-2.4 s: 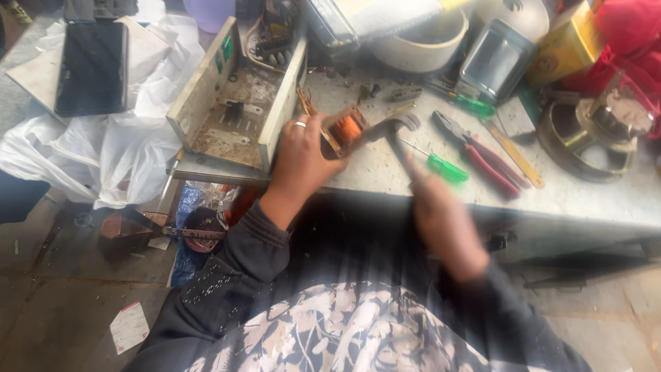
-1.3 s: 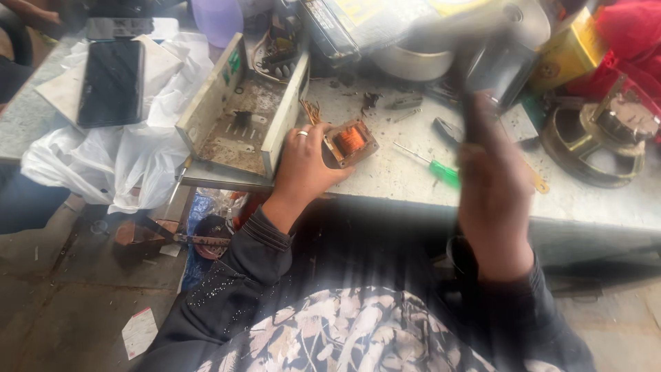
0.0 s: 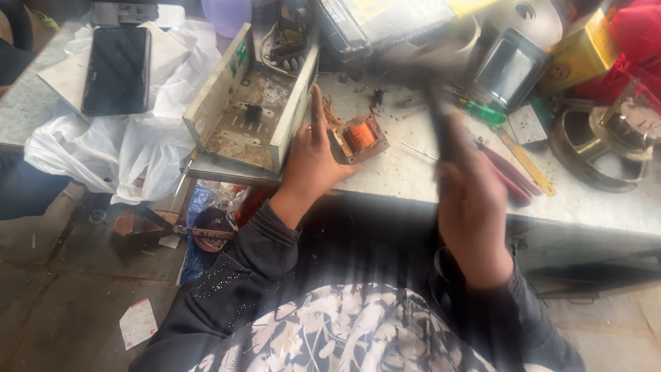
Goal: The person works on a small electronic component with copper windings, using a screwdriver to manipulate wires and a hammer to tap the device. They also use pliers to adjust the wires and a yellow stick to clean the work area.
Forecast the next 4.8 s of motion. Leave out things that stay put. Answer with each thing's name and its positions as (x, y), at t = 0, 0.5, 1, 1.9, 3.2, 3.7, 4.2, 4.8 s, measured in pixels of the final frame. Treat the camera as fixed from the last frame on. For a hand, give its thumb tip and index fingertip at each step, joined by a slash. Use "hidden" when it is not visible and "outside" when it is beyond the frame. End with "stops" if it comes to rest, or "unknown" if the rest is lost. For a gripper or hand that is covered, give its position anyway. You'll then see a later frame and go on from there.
claw hammer with dark handle: (439, 114) (422, 130) (427, 172) (413, 161) (431, 130) stops
small green-handled screwdriver: (475, 107) (475, 107) (475, 107) (475, 107) (475, 107) (475, 107) (475, 107) (460, 109)
left hand: (358, 168)/(310, 89) (357, 170)/(309, 90) (360, 167)/(340, 121) (358, 162)/(333, 115) (358, 166)/(339, 120) (366, 156)/(348, 118) (363, 156)/(363, 144) (362, 148)/(354, 144)
right hand: (451, 172)/(460, 126) (422, 161)/(426, 124) (429, 195)/(420, 164) (421, 196)/(420, 175) (444, 151)/(446, 131) (447, 165)/(454, 148) (452, 158)/(457, 149) (474, 124)/(481, 114)

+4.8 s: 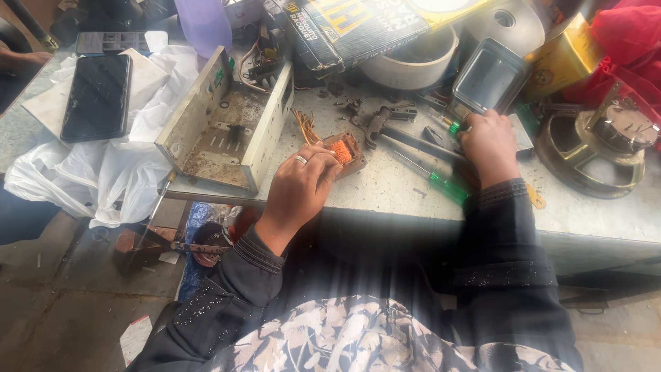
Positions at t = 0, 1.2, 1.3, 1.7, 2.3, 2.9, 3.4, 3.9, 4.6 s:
small green-handled screwdriver: (446, 122) (360, 210) (365, 210) (377, 220) (371, 199) (376, 171) (437, 185) (511, 174) (512, 168)
left hand: (339, 167)/(331, 163) (318, 147)/(322, 139) (321, 151)/(321, 143) (323, 152)/(322, 144) (329, 167)/(324, 143) (329, 167)/(323, 143) (340, 169)/(326, 143) (320, 168)/(343, 146) (335, 183)/(353, 157)
right hand: (460, 136)/(467, 126) (364, 224)/(360, 195) (364, 220)/(365, 193) (380, 227)/(370, 202) (382, 216)/(365, 192) (381, 178)/(371, 177) (443, 201)/(444, 175) (510, 185)/(517, 161) (518, 178)/(514, 164)

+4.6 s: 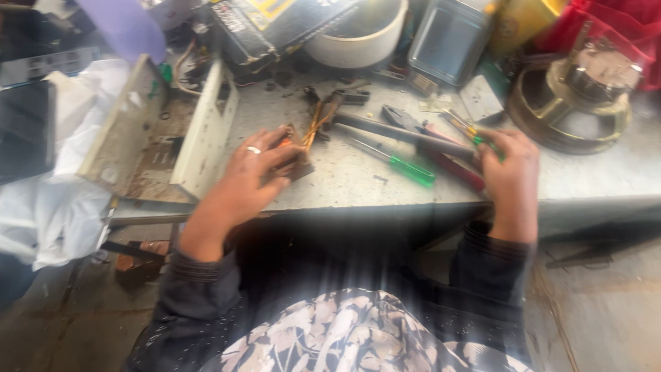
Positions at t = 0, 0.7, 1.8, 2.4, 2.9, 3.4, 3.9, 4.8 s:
small green-handled screwdriver: (477, 138) (457, 145) stops
large green-handled screwdriver with steel shaft: hidden hidden hidden (491, 84) (489, 98) (485, 118) (479, 150) (466, 158)
left hand: (284, 185)/(300, 154) (296, 167)/(287, 143) (297, 173)/(287, 146) (288, 174)/(280, 150) (282, 176)/(274, 158) stops
right hand: (485, 148)/(479, 134) (486, 136)/(478, 125) (516, 113)/(517, 99) (503, 95)/(518, 73) unknown

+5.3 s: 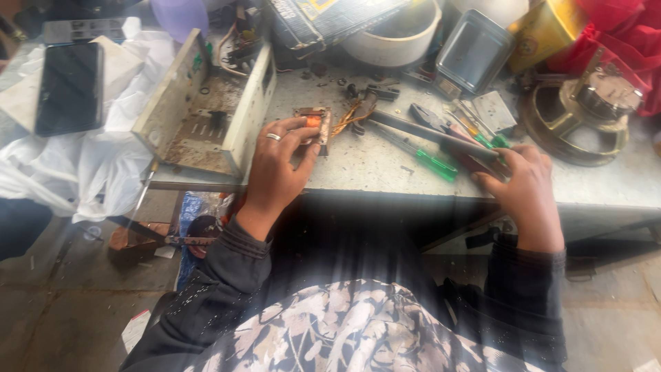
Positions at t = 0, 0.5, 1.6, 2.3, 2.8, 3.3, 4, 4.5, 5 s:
long screwdriver with yellow shaft and green handle: (154, 167) (154, 167) (154, 167) (161, 164) (100, 53) outside outside outside (144, 47)
red-handled pliers: (460, 143) (462, 141) (491, 139) (486, 148) (487, 148) (493, 146) stops
left hand: (316, 147)/(314, 130) (316, 149)/(316, 135) (309, 155)/(312, 146) (177, 178)/(152, 163) (85, 135)/(106, 139) (176, 131)/(155, 74) (190, 135)/(184, 98) (211, 138)/(231, 123) (272, 141)/(262, 99)
right hand: (477, 177)/(497, 150) (475, 169)/(489, 139) (503, 173)/(524, 160) (497, 176)/(517, 162) (501, 176)/(519, 162) (414, 171)/(417, 149) (346, 142)/(340, 103) (351, 150)/(348, 112) (322, 153)/(342, 93)

